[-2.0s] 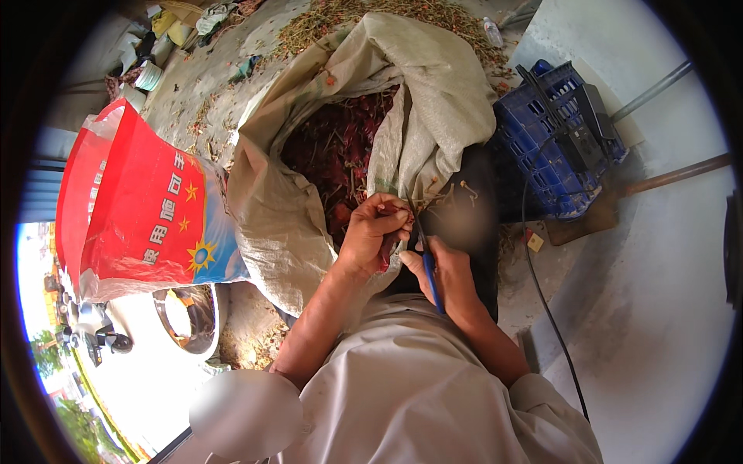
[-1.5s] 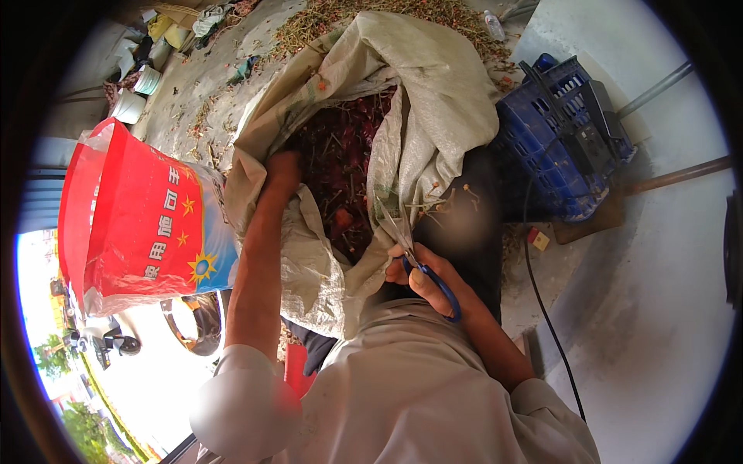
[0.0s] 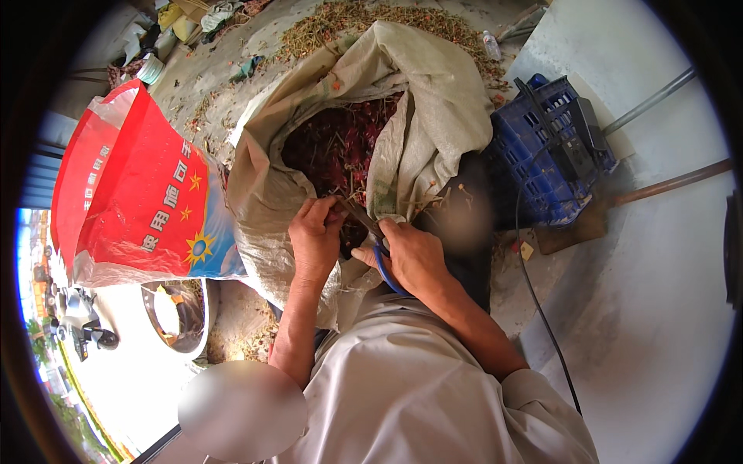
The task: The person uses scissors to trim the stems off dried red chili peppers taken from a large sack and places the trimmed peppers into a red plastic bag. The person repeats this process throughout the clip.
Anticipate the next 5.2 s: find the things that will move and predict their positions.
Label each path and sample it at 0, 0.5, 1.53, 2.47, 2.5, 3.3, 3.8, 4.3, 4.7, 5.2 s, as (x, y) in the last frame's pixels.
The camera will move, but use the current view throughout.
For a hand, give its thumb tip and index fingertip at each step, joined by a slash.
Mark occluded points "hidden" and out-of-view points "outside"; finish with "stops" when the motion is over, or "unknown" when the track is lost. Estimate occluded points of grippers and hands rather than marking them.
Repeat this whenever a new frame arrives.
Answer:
blue-handled scissors: (378, 239) (380, 247) (404, 247) (382, 261) (382, 262) (401, 254) (395, 251) (386, 253) (385, 263) (410, 261)
bunch of dried red chili peppers: (340, 213) (347, 216) hidden (334, 228) (333, 231) (339, 222) (346, 231) (347, 250) (353, 253) (366, 257)
left hand: (341, 215)/(338, 198) (350, 213)/(349, 207) (294, 176)/(290, 170) (309, 221)/(326, 220) (309, 220)/(331, 224) (327, 238)/(331, 225) (339, 246)/(339, 230) (352, 239)/(351, 232) (357, 242)/(359, 244) (373, 237)/(376, 232)
right hand: (359, 253)/(390, 236) (392, 251)/(366, 261) (411, 260)/(382, 246) (367, 279)/(387, 254) (369, 283)/(387, 256) (386, 283)/(407, 242) (375, 275)/(404, 259) (372, 275)/(395, 247) (375, 290)/(380, 276) (387, 287)/(408, 249)

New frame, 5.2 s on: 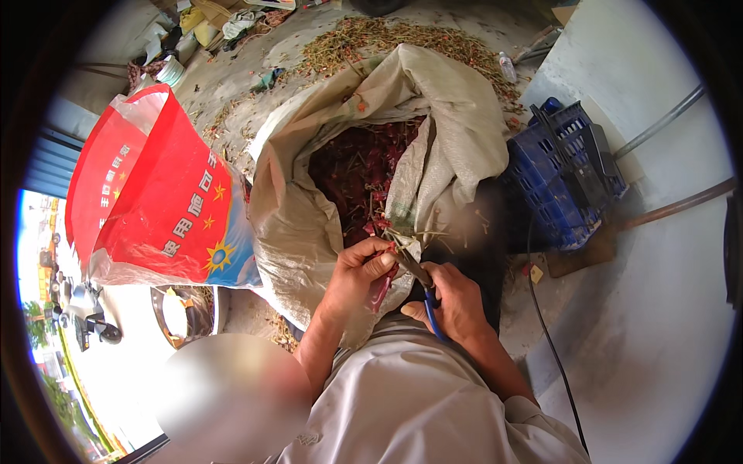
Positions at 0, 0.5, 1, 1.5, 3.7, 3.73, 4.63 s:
blue-handled scissors: (426, 282) (427, 287) (448, 289) (449, 278) hidden hidden hidden
bunch of dried red chili peppers: (384, 276) (390, 282) (419, 281) (302, 197) hidden hidden hidden
left hand: (392, 257)/(395, 252) (404, 266)/(409, 265) (433, 264)/(438, 264) (291, 206)/(301, 184) (374, 222)/(370, 210) (374, 222)/(370, 211) (381, 227)/(379, 214)
right hand: (402, 306)/(424, 270) (406, 307)/(430, 276) (429, 298)/(437, 286) (447, 295)/(433, 285) (435, 298)/(432, 275) (436, 290)/(432, 271) (438, 290)/(427, 274)

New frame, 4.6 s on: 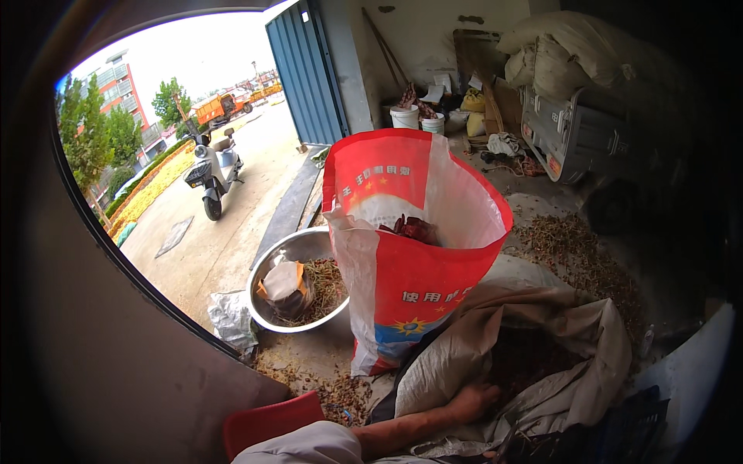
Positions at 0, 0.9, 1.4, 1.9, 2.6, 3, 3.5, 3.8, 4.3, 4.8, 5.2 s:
blue-handled scissors: hidden (498, 446) (500, 444) (500, 443) outside (534, 455) (528, 456) (510, 449) (499, 440) stops
bunch of dried red chili peppers: hidden (502, 393) (502, 405) (503, 406) (494, 418) (497, 401) (500, 381) (501, 370) (504, 402) (499, 405) (499, 407)
left hand: (492, 401)/(500, 393) (499, 397)/(503, 389) (496, 409)/(506, 399) (504, 409)/(508, 405) (494, 411)/(497, 407) (505, 369)/(500, 364) (497, 376)/(497, 370) (499, 368)/(500, 364) (499, 395)/(505, 390) (494, 406)/(500, 399) (496, 408)/(499, 403)
right hand: outside/(492, 452) (473, 452)/(499, 438) (481, 446)/(507, 443) (483, 445)/(507, 442) outside/(512, 461) outside/(532, 439) outside/(527, 441) (500, 450)/(506, 433) (479, 440)/(511, 432) (476, 444)/(508, 438) (477, 445)/(509, 439)

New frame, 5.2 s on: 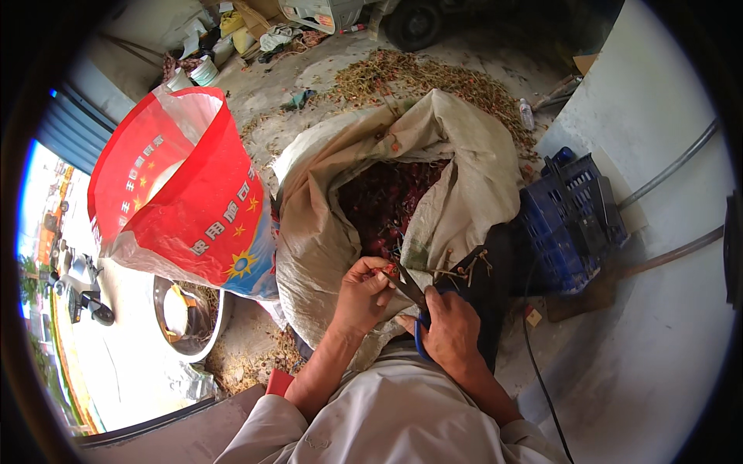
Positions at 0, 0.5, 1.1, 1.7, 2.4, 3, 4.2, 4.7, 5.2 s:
blue-handled scissors: (421, 304) (423, 306) (436, 308) (453, 305) (437, 303) (414, 299) (411, 282) (405, 297) (481, 266)
bunch of dried red chili peppers: (388, 270) (390, 280) (411, 282) hidden hidden (361, 246) (366, 259) (361, 264) (351, 283)
left hand: (385, 274)/(384, 267) (390, 273)/(390, 269) (411, 272)/(411, 270) (389, 247)/(388, 246) (368, 252)/(372, 242) (352, 234)/(355, 223) (362, 254)/(357, 253) (362, 245)/(367, 247) (355, 265)/(359, 266)
right hand: (403, 320)/(430, 293) (402, 327)/(433, 300) (420, 323)/(445, 301) (440, 312)/(441, 312) (430, 313)/(423, 306) (392, 313)/(421, 309) (398, 294)/(426, 278) (385, 311)/(408, 303) (485, 274)/(459, 270)

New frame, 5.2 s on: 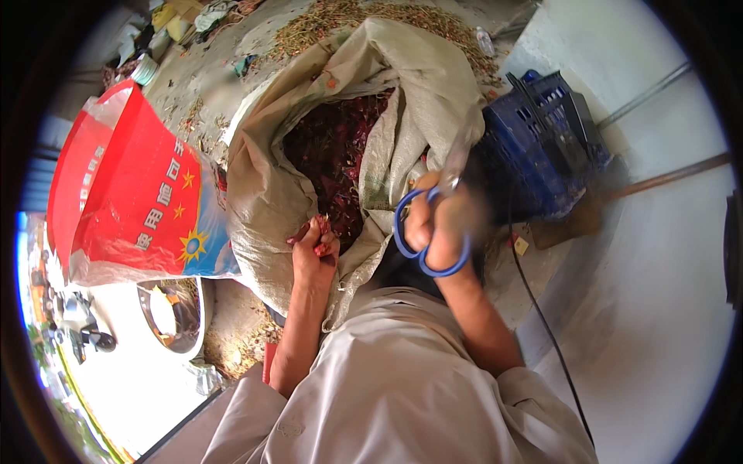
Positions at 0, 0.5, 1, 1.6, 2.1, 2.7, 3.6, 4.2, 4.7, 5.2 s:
blue-handled scissors: (445, 191) (365, 231) (379, 229) (437, 217) (358, 228) (366, 236) (360, 229) (369, 231) (421, 230) (418, 233)
bunch of dried red chili peppers: (313, 237) (310, 217) (338, 217) (299, 225) (299, 218) (318, 222) (307, 221) (322, 221) (157, 196) hidden
left hand: (314, 216)/(319, 217) (309, 197)/(313, 199) (344, 198)/(344, 193) (302, 200)/(305, 195) (301, 199)/(303, 187) (325, 204)/(327, 199) (311, 205)/(313, 195) (327, 202)/(329, 199) (178, 174)/(175, 158) (190, 130)/(184, 109)
right hand: (451, 200)/(420, 200) (344, 259)/(374, 219) (365, 250)/(387, 222) (427, 214)/(421, 202) (340, 255)/(365, 208) (352, 253)/(380, 228) (343, 261)/(371, 216) (353, 251)/(381, 225) (404, 240)/(409, 233) (403, 249)/(409, 235)

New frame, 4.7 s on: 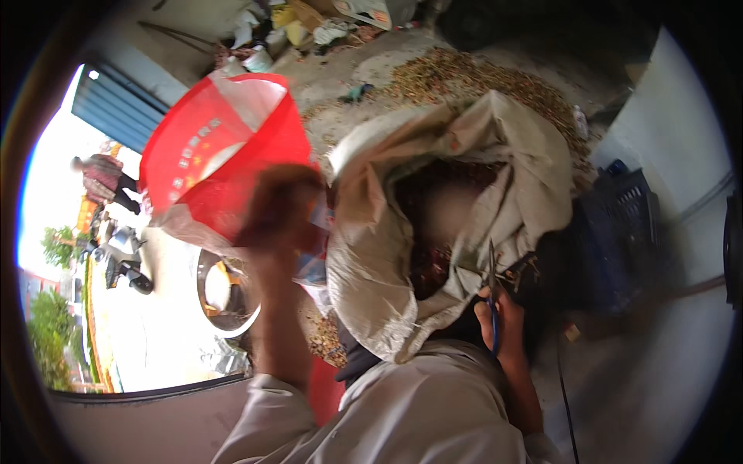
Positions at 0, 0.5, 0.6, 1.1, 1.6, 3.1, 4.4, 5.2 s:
blue-handled scissors: (492, 296) (488, 297) (489, 296) (478, 296) (458, 291) (449, 297) (492, 291) (462, 289)
small bunch of dried red chili peppers: hidden hidden hidden (418, 207) (404, 239) (411, 270) hidden (409, 234)
left hand: (311, 192)/(310, 177) (319, 153)/(317, 133) (410, 184)/(408, 172) (424, 223)/(419, 211) (409, 242)/(411, 229) (421, 278)/(420, 266) (404, 237)/(412, 230) (414, 243)/(417, 232)
right hand: (476, 301)/(480, 296) (473, 309)/(480, 298) (472, 308)/(479, 296) (462, 311)/(471, 296) (435, 312)/(466, 301) (434, 315)/(460, 294) (493, 307)/(475, 286) (442, 303)/(469, 279)

